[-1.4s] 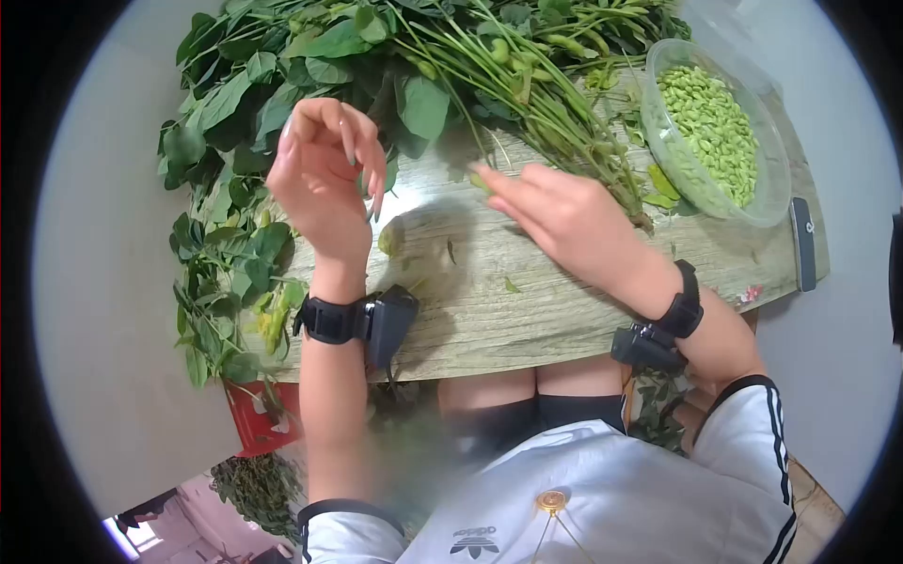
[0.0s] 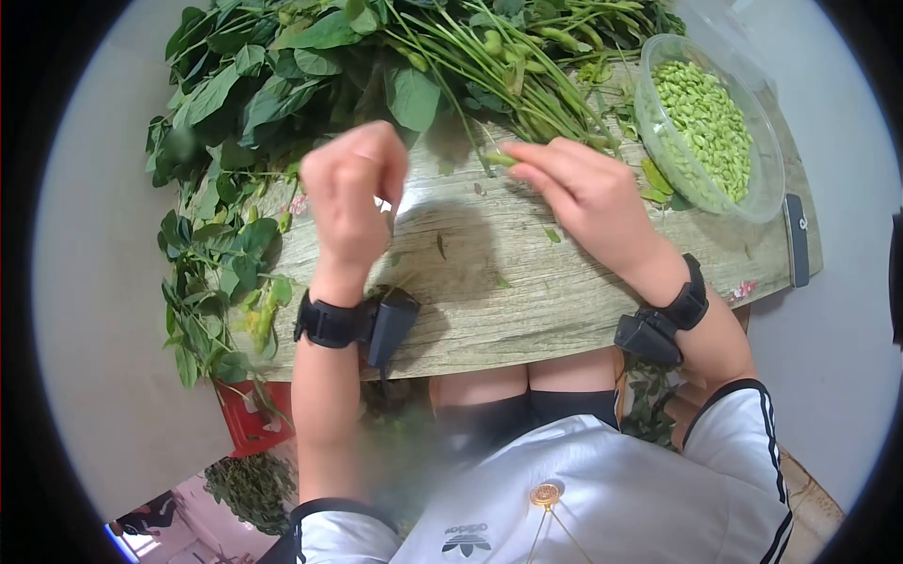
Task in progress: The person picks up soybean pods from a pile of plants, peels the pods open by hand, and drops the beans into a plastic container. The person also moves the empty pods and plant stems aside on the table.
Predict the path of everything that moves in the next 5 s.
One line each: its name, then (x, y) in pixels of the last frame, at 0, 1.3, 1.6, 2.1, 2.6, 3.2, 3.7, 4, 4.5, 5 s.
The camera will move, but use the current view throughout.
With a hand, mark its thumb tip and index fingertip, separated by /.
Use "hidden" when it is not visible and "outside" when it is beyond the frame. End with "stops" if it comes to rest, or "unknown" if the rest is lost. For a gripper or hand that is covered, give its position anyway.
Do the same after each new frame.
green soybean pod: (499, 159) (508, 177) (512, 178) (510, 176) (489, 115) (490, 136) (487, 151) (482, 155) (490, 141) (505, 152)
left hand: (374, 140)/(391, 188) (488, 121)/(454, 145) (479, 114)/(455, 140) (449, 99)/(423, 120) (494, 129)/(501, 176) (485, 136)/(517, 187) (468, 142)/(481, 193) (469, 144)/(487, 192) (483, 146)/(507, 196) (495, 159)/(490, 195)
right hand: (522, 178)/(512, 148) (524, 174)/(526, 175) (523, 183)/(532, 165) (527, 179)/(526, 154) (535, 146)/(509, 97) (552, 165)/(503, 116) (542, 190)/(501, 144) (529, 197)/(497, 147) (534, 167)/(501, 124) (534, 158)/(502, 129)

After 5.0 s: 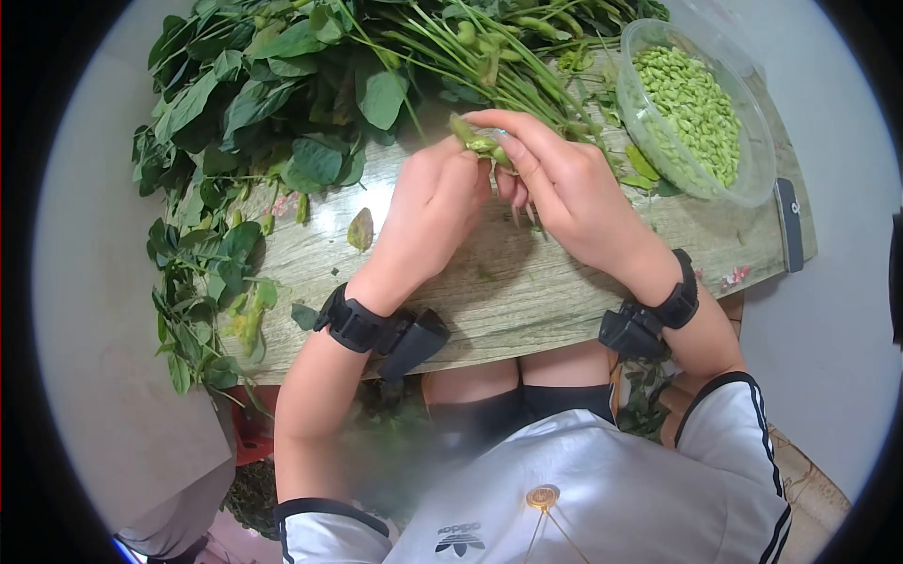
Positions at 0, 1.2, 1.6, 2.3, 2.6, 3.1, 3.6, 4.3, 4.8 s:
green soybean pod: (478, 142) (480, 154) (478, 147) (483, 155) (469, 140) (477, 137) (472, 141) (453, 117) (451, 123)
left hand: (469, 150)/(465, 186) (473, 170)/(461, 198) (485, 178)/(472, 186) (473, 166)/(469, 187) (466, 153)/(470, 179) (473, 155)/(475, 179) (472, 149)/(467, 181) (445, 128)/(454, 176) (453, 112)/(446, 193)
right hand: (508, 147)/(475, 119) (497, 175)/(488, 150) (494, 167)/(488, 142) (500, 143)/(484, 147) (501, 148)/(489, 108) (499, 160)/(486, 125) (507, 161)/(494, 131) (476, 155)/(504, 157) (478, 142)/(484, 159)

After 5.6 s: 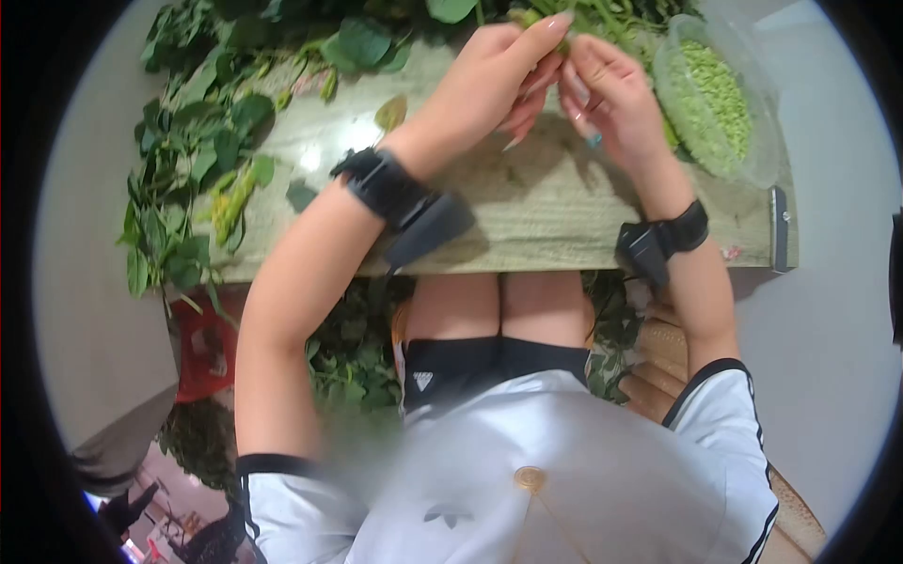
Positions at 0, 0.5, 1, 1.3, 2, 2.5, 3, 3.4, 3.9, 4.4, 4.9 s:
green soybean pod: (536, 24) (545, 40) (544, 37) (536, 34) (534, 40) (563, 20) (548, 31) (551, 27) (564, 34) (562, 50) outside
left hand: (562, 21)/(524, 86) (551, 21)/(523, 82) (545, 25)/(540, 81) (558, 35)/(542, 85) (550, 37)/(538, 72) (537, 37)/(556, 74) (558, 19)/(563, 59) (561, 26)/(559, 60) (574, 33)/(570, 68) (568, 50)/(563, 77) (518, 1)/(516, 38)
right hand: (578, 46)/(565, 74) (581, 49)/(575, 91) (573, 63)/(567, 64) (588, 49)/(562, 72) (573, 51)/(563, 64) (601, 38)/(588, 52) (582, 44)/(569, 58) (585, 47)/(582, 52) (585, 46)/(584, 60) (617, 30)/(603, 53) (627, 26)/(612, 18)

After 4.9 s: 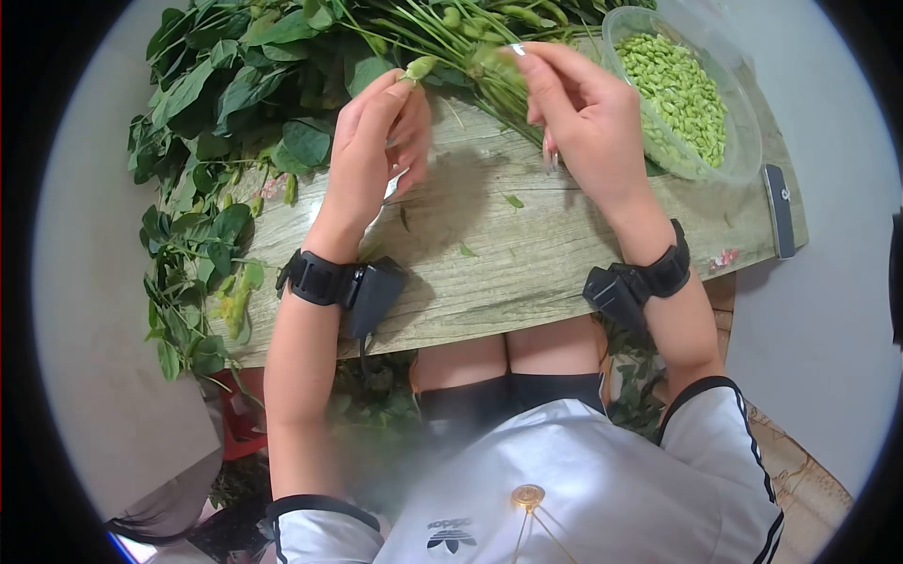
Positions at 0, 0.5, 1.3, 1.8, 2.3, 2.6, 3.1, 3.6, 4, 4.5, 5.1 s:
green soybean pod: (419, 68) (450, 100) (466, 123) (463, 112) (464, 147) (464, 147) (464, 147) (486, 179) (378, 395) hidden hidden
short green soybean pod: hidden hidden hidden hidden hidden hidden hidden hidden hidden (494, 25) outside
left hand: (406, 82)/(416, 123) (440, 109)/(442, 143) (439, 124)/(468, 140) (443, 118)/(431, 154) (442, 137)/(431, 162) outside/(677, 16) (585, 81)/(568, 80) (491, 198)/(509, 167) (324, 435)/(310, 416) (399, 53)/(399, 11) (440, 28)/outside
right hand: (527, 64)/(514, 57) (476, 126)/(461, 87) (477, 130)/(468, 108) (539, 66)/(520, 42) (730, 204)/(729, 190) (537, 316)/(519, 313) (492, 274)/(482, 261) (482, 311)/(473, 294) (559, 331)/(541, 310) (566, 15)/outside (451, 20)/(451, 12)

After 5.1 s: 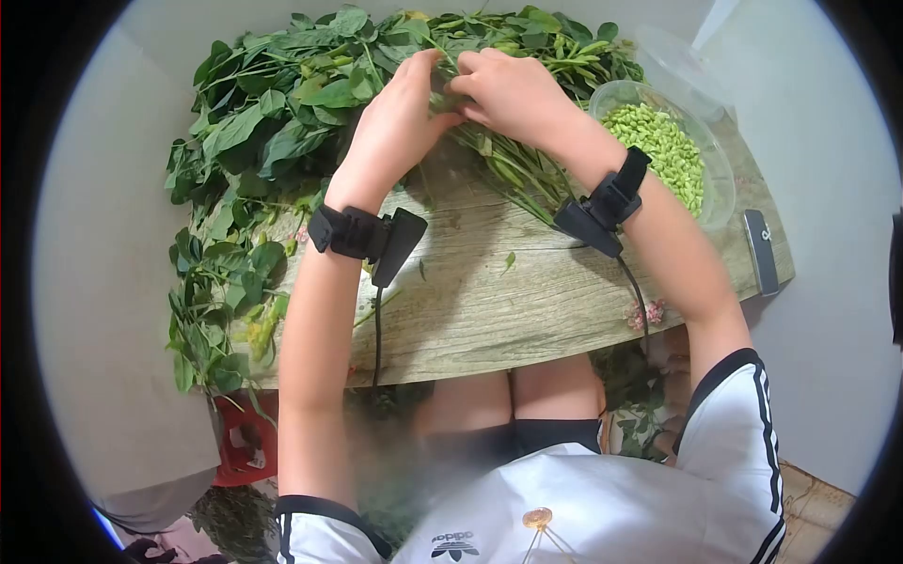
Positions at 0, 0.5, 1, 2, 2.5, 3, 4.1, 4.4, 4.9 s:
short green soybean pod: (480, 96) (469, 79) (517, 69) (440, 171) (437, 178) (435, 177) (435, 177) (441, 179) (452, 190)
left hand: (458, 111)/(440, 62) (472, 119)/(454, 72) (452, 89)/(438, 47) (428, 170)/(451, 219) (427, 172)/(458, 205) (421, 177)/(466, 196) (425, 186)/(459, 182) (434, 190)/(450, 209) (443, 200)/(461, 208)
right hand: (466, 103)/(466, 96) (475, 82)/(479, 75) (528, 47)/(509, 55) (470, 190)/(440, 159) (478, 192)/(441, 170) (474, 189)/(432, 162) (455, 171)/(437, 171) (456, 173)/(436, 157) (468, 175)/(451, 136)

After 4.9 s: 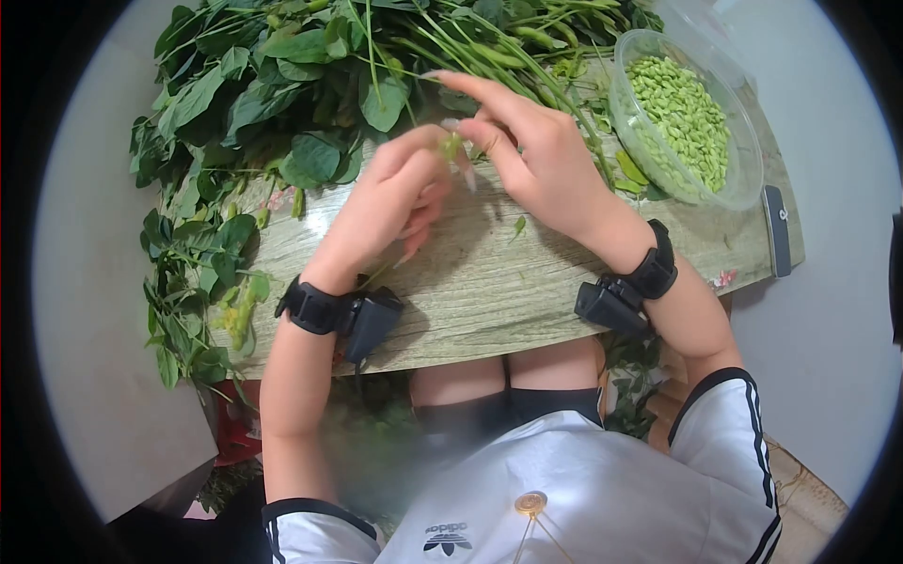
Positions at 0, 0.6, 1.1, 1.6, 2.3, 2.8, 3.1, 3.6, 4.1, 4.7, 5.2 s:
short green soybean pod: (451, 145) (470, 147) (485, 149) (485, 149) (485, 149) (485, 149) (485, 149) hidden hidden hidden hidden
plump green soybean pod: hidden hidden (471, 107) (467, 134) (474, 137) (470, 167) (460, 110) (458, 150) (450, 142) (452, 141) (450, 130)
left hand: (439, 157)/(462, 167) (745, 57)/(670, 57) (432, 103)/(450, 148) (435, 121)/(456, 197) (460, 135)/(485, 174) (465, 181)/(469, 191) (450, 131)/(456, 165) (448, 160)/(471, 152) (425, 117)/(473, 127) (430, 119)/(479, 120) (417, 115)/(474, 103)
right hand: (472, 127)/(451, 77) (486, 109)/(502, 54) (498, 93)/(514, 16) (486, 114)/(485, 26) (491, 106)/(480, 27) (470, 140)/(429, 125) (483, 103)/(482, 39) (467, 142)/(440, 127) (464, 128)/(443, 110) (478, 136)/(450, 116) (493, 114)/(456, 106)

